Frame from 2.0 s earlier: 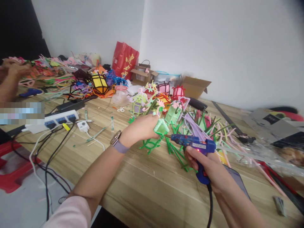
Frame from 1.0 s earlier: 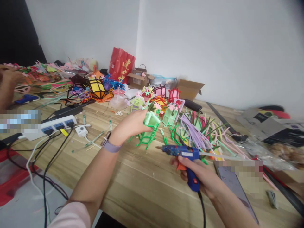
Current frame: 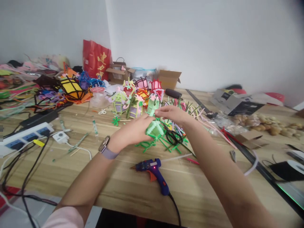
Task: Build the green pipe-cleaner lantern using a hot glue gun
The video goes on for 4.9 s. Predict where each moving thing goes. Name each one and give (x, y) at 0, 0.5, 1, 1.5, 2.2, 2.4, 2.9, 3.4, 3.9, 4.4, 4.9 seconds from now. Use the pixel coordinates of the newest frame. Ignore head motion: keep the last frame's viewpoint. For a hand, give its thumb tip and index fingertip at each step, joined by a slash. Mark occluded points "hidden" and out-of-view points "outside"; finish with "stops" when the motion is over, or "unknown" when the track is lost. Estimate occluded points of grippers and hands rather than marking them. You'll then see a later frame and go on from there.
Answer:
small mint-green pipe-cleaner piece: hidden (154, 109) (160, 119) (158, 121) (157, 122) (157, 122) (155, 123) stops
right hand: (154, 114)/(156, 116) (154, 110)/(156, 111) (156, 123)/(162, 123) (153, 124)/(160, 126) (152, 126)/(159, 126) (152, 126)/(158, 127) (151, 125)/(158, 128) stops

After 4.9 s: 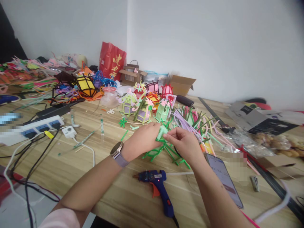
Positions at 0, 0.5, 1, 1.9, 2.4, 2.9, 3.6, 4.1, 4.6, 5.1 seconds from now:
left hand: (161, 142)/(160, 133) (161, 144)/(161, 128) (161, 131)/(167, 131) (159, 131)/(163, 132) (159, 131)/(163, 131) (158, 131)/(162, 132) (158, 141)/(155, 138) (159, 144)/(160, 146) (163, 140)/(159, 139) (161, 139)/(159, 139)
right hand: (160, 134)/(167, 139) (159, 133)/(166, 138) (159, 134)/(165, 139) (168, 138)/(172, 138) (162, 140)/(169, 146) (163, 146)/(166, 149) (165, 129)/(168, 136) (161, 131)/(163, 138) (162, 132)/(163, 135) (163, 133)/(166, 136)

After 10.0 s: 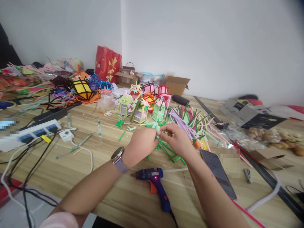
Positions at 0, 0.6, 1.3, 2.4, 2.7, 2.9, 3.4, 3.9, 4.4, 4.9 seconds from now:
left hand: (156, 137)/(152, 138) (156, 139)/(153, 138) (159, 136)/(154, 142) (155, 130)/(151, 138) (149, 120)/(147, 131) (149, 115)/(144, 128) (146, 123)/(154, 113) (152, 128)/(159, 125) (155, 127)/(157, 125) (151, 125)/(153, 123)

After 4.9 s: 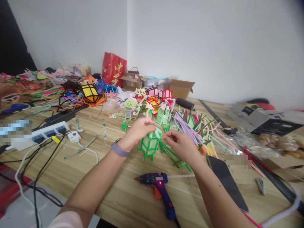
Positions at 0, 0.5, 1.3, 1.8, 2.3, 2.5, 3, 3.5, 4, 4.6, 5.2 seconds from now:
right hand: (164, 137)/(164, 141) (169, 134)/(168, 135) (164, 137)/(162, 134) (165, 137)/(162, 139) (192, 124)/(190, 134) (216, 118)/(218, 137) (201, 122)/(213, 125) (167, 134)/(166, 137) (162, 137)/(159, 139) (177, 128)/(182, 139) (163, 137)/(167, 145)

